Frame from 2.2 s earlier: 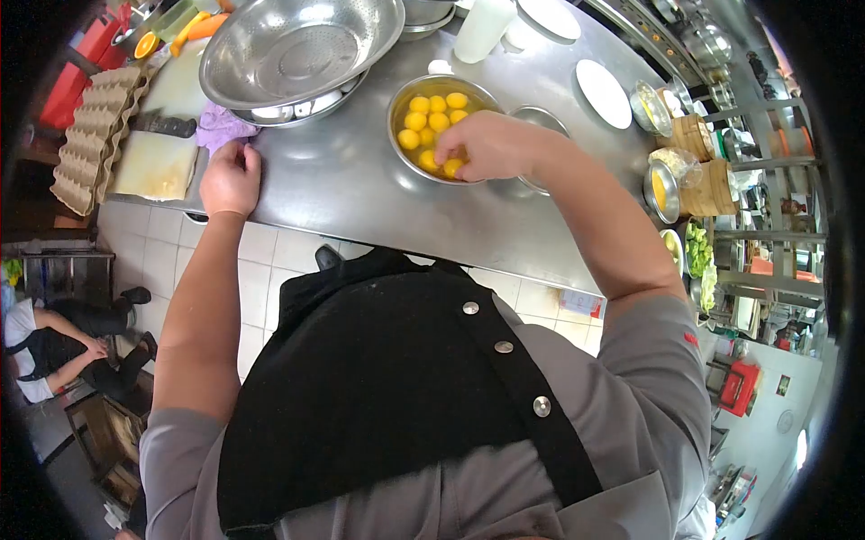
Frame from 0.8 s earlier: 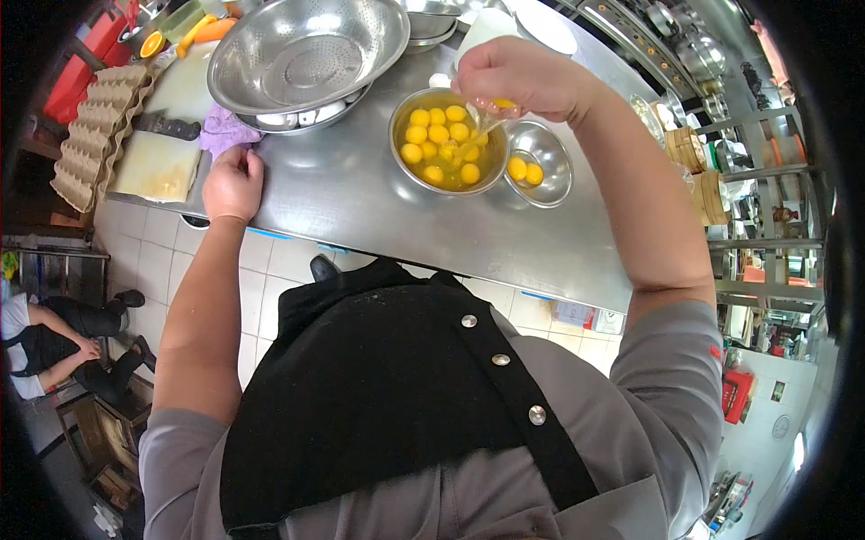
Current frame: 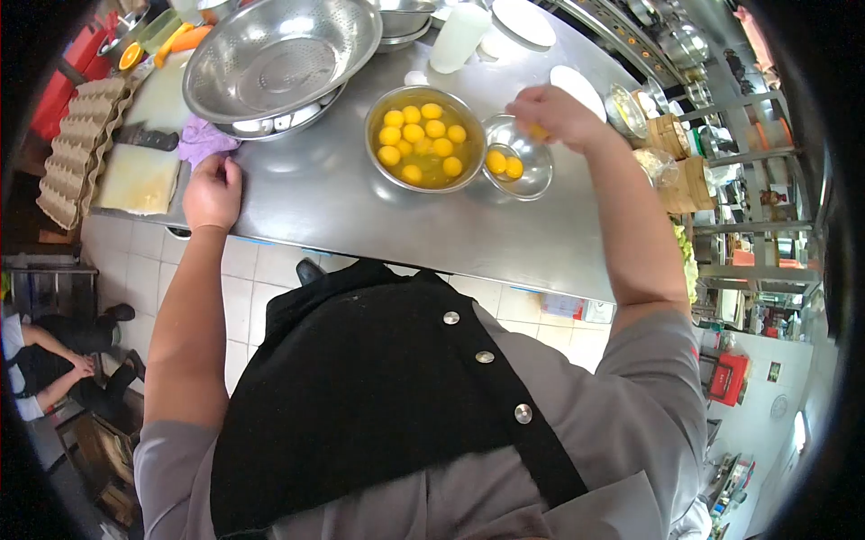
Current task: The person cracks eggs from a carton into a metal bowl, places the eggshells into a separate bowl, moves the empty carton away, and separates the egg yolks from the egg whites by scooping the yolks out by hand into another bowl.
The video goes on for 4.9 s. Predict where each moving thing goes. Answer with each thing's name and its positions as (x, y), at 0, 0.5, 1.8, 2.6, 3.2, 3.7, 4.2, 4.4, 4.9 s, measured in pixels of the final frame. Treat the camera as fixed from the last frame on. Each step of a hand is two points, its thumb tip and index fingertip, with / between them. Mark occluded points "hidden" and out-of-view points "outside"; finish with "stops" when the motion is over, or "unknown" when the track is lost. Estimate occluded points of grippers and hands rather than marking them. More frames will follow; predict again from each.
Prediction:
raw egg yolk: (538, 131) hidden (509, 154) hidden hidden hidden hidden hidden hidden
raw egg yolk: (453, 166) (455, 163) (504, 100) hidden hidden hidden hidden hidden hidden
raw egg yolk: hidden hidden (457, 153) (455, 143) (454, 137) (472, 124) (523, 68) (564, 103) hidden
right hand: (507, 112)/(518, 125) (463, 171)/(451, 158) (457, 83)/(481, 96) (459, 165)/(452, 158) (450, 160)/(445, 159) (437, 120)/(449, 129) (472, 50)/(504, 67) (523, 77)/(544, 98) (447, 137)/(442, 118)

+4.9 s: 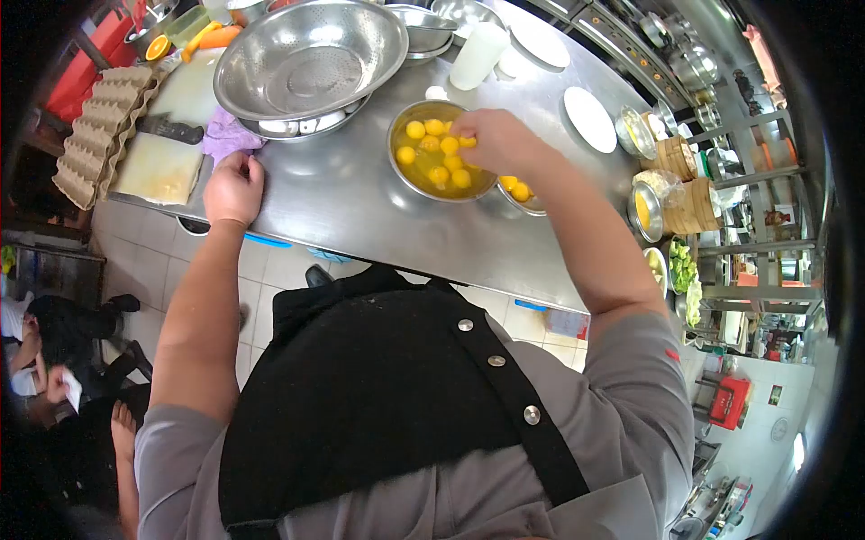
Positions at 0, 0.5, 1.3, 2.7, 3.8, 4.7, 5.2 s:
raw egg yolk: (468, 140) (456, 135) (493, 116) hidden hidden hidden hidden
raw egg yolk: hidden hidden hidden (445, 155) (494, 140) (497, 99) (489, 138)
right hand: (465, 151)/(460, 133) (450, 154)/(446, 146) (454, 100)/(472, 113) (454, 162)/(446, 152) (461, 129)/(472, 138) (470, 74)/(479, 90) (465, 114)/(474, 130)

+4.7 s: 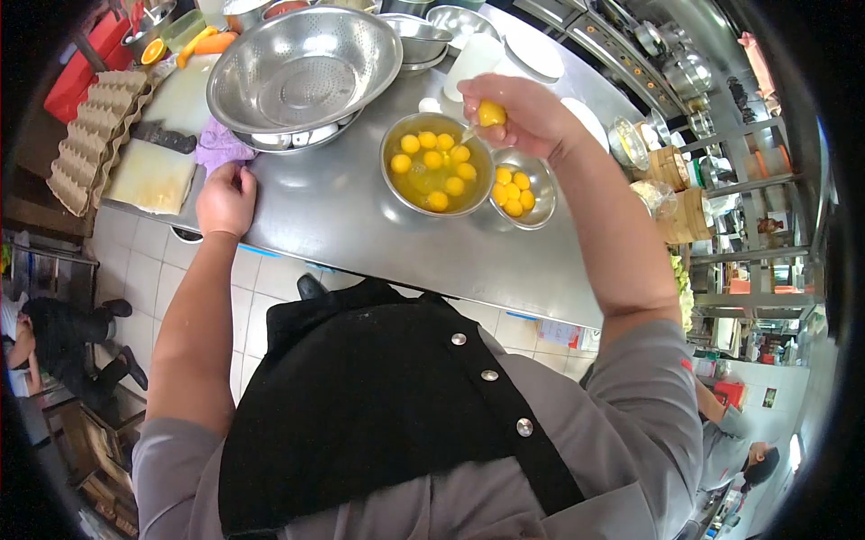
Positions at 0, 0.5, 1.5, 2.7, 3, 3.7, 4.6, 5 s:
raw egg yolk: (491, 115) (482, 153) hidden hidden hidden hidden hidden hidden
raw egg yolk: hidden (452, 188) (452, 188) (489, 161) (487, 159) (543, 144) hidden hidden
raw egg yolk: hidden hidden hidden hidden hidden (459, 178) (447, 173) (474, 155)
right hand: (464, 89)/(473, 106) (457, 129)/(467, 145) (507, 168)/(519, 174) (459, 140)/(470, 158) (452, 146)/(465, 156) (513, 115)/(525, 135) (458, 193)/(447, 184) (465, 142)/(465, 147)

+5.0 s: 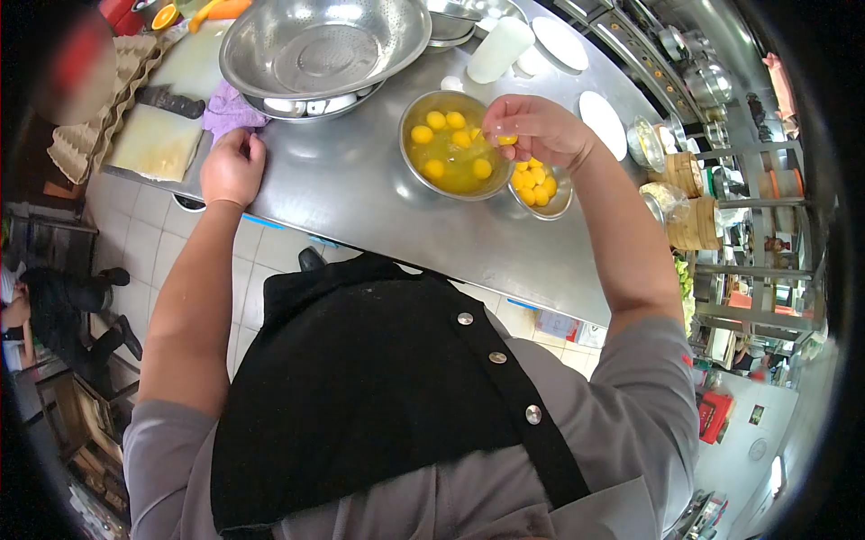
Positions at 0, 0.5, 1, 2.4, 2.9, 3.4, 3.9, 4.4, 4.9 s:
raw egg yolk: (434, 169) (434, 169) (434, 169) (502, 135) (517, 130) (518, 128) hidden hidden hidden
right hand: (492, 124)/(491, 129) (486, 117)/(501, 128) (546, 163)/(551, 163) (475, 104)/(484, 125) (478, 106)/(494, 117) (482, 102)/(492, 113) (526, 152)/(530, 150) (485, 165)/(470, 156) (473, 146)/(472, 152)

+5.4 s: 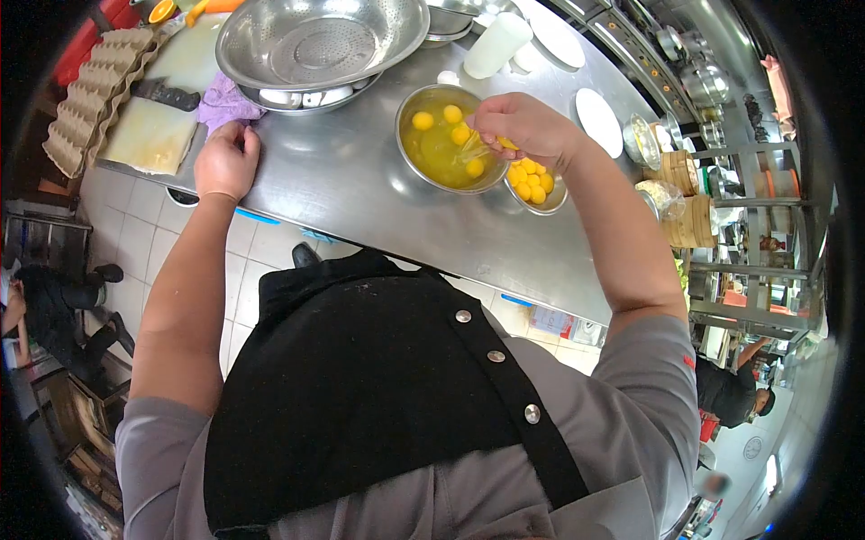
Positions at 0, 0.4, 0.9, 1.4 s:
raw egg yolk: (507, 142) (556, 125) hidden hidden
right hand: (470, 125)/(487, 138) (516, 99)/(529, 116) (485, 170)/(478, 154) (465, 176)/(455, 167)

